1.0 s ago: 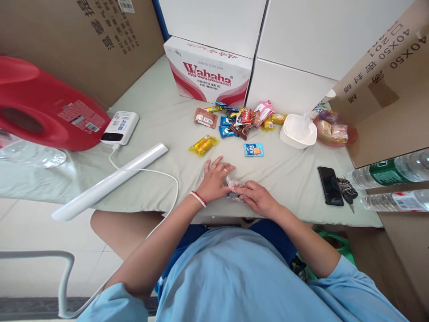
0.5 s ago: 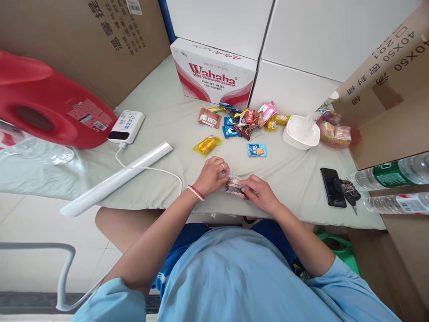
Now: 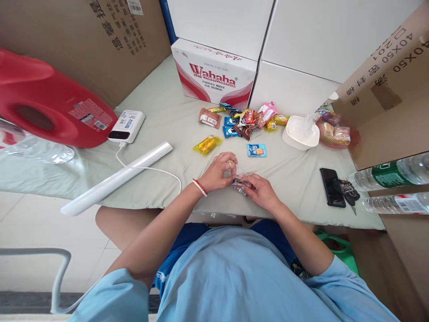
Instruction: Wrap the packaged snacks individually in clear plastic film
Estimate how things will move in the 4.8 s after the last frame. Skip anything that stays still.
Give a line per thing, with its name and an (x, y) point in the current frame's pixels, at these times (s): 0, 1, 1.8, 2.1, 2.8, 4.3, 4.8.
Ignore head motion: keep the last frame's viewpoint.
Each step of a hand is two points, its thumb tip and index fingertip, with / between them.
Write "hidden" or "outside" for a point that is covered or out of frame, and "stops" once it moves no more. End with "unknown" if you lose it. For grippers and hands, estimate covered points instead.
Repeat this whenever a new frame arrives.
clear plastic film sheet: (238, 182) (227, 178) (243, 185) (244, 187) (239, 181) (221, 174) (236, 181)
left hand: (233, 176)/(233, 177) (228, 196)/(236, 193) (238, 179)/(239, 180) (239, 178)/(238, 181) (237, 175)/(233, 181) (213, 155)/(215, 155) (228, 179)/(229, 179)
right hand: (244, 187)/(238, 182) (243, 189)/(239, 173) (245, 176)/(240, 175) unknown

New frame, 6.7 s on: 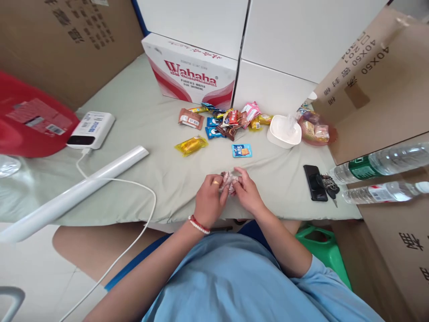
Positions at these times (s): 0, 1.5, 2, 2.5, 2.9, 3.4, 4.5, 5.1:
clear plastic film sheet: hidden hidden (301, 106) (231, 204) (229, 209) (234, 192) (231, 193) (236, 193)
left hand: (227, 185)/(228, 179) (209, 192)/(212, 189) (209, 193)/(212, 191) (230, 201)/(228, 200) (217, 205)/(215, 203) (208, 196)/(209, 191) (217, 192)/(214, 193) (198, 185)/(192, 186)

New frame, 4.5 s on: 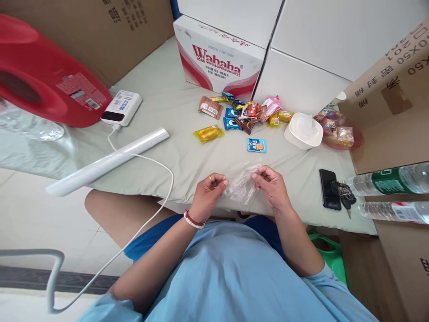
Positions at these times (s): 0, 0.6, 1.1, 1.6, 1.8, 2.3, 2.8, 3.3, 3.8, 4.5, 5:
clear plastic film sheet: (242, 185) (248, 186) (250, 185) (265, 186) (263, 185) (241, 174) (237, 180) (243, 181) (233, 182) stops
pink snack packet: (270, 106) (270, 106) (270, 106) (270, 106) (270, 106) (270, 106) (270, 106) (270, 106) (270, 106) (271, 105) (284, 128)
left hand: (229, 182)/(226, 182) (211, 172)/(205, 173) (225, 190)/(224, 191) (233, 180)/(229, 187) (239, 175)/(232, 175) (205, 168)/(200, 167) (223, 192)/(233, 192) (221, 185)/(221, 173) (229, 173)/(232, 161) (213, 177)/(214, 159) (213, 176)/(214, 161)
right hand: (251, 174)/(254, 174) (290, 184)/(288, 183) (245, 171)/(241, 169) (244, 173)/(238, 174) (243, 178)/(238, 179) (273, 198)/(268, 197) (251, 171)/(253, 163) (275, 193)/(274, 193) (255, 201)/(248, 190) (271, 103)/(283, 95) (292, 129)/(295, 127)

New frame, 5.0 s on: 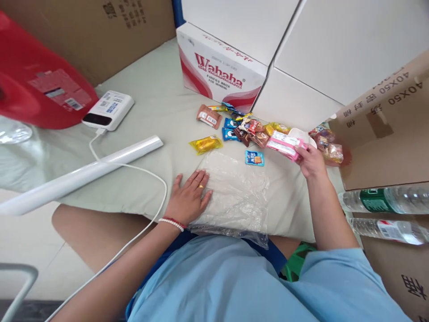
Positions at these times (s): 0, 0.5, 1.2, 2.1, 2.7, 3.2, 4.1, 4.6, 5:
clear plastic film sheet: (231, 197) (231, 197) (231, 197) (231, 197) (227, 194) (231, 184) (233, 189) (226, 189) (219, 187)
pink snack packet: (284, 145) (232, 196) (231, 194) (226, 191) (232, 191) (232, 191) (237, 193) (231, 193) (226, 191)
left hand: (210, 191)/(211, 174) (210, 191)/(211, 174) (209, 191)/(211, 175) (209, 192)/(210, 175) (190, 227)/(201, 212) (206, 173)/(204, 172) (231, 189)/(233, 185) (225, 191)/(231, 195) (197, 158)/(200, 159)
right hand: (292, 147)/(294, 144) (244, 194)/(247, 183) (229, 204)/(233, 182) (227, 200)/(223, 181) (240, 239)/(234, 223) (263, 195)/(260, 196) (239, 168)/(238, 167) (235, 194)/(226, 187) (229, 197)/(225, 194)

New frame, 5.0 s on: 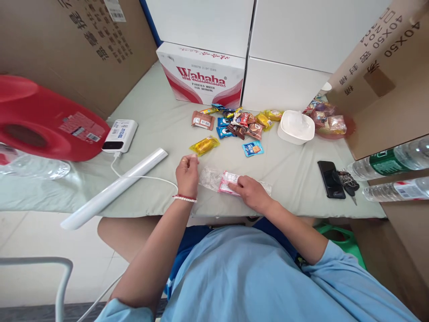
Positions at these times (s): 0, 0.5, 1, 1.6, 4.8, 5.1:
clear plastic film sheet: (225, 182) (227, 183) (237, 182) (245, 187) hidden (333, 120)
pink snack packet: (231, 183) (231, 184) (235, 183) (236, 186) hidden (334, 120)
left hand: (196, 158)/(201, 159) (209, 180)/(208, 177) (236, 188)/(239, 190) (236, 199)/(241, 188) (218, 191)/(221, 187) (221, 189)/(222, 187)
right hand: (233, 188)/(231, 187) (235, 191)/(231, 191) (242, 194)/(235, 195) (261, 183)/(262, 184) unknown

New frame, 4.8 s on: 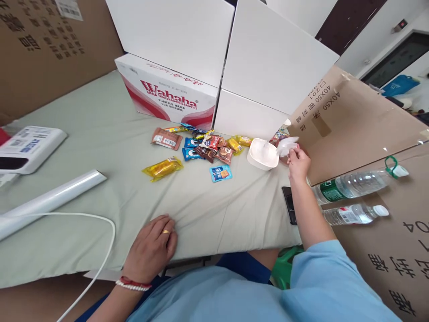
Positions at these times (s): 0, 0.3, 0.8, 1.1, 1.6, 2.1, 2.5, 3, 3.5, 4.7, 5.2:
folded clear plastic film: hidden (254, 194) (202, 222) (200, 222) (203, 230) (200, 236) (202, 228) (200, 225) (194, 236) (212, 240) (219, 223)
crumpled clear plastic film: hidden (253, 195) (228, 216) (280, 156) (273, 158) stops
left hand: (173, 229)/(178, 223) (177, 227)/(179, 224) (196, 221)/(194, 223) (195, 222)/(193, 213) (201, 228)/(198, 221) (198, 227)/(199, 231) (194, 225)/(195, 230) (197, 219)/(191, 224) (191, 224)/(188, 230) (191, 222)/(184, 224) (217, 223)/(209, 226)

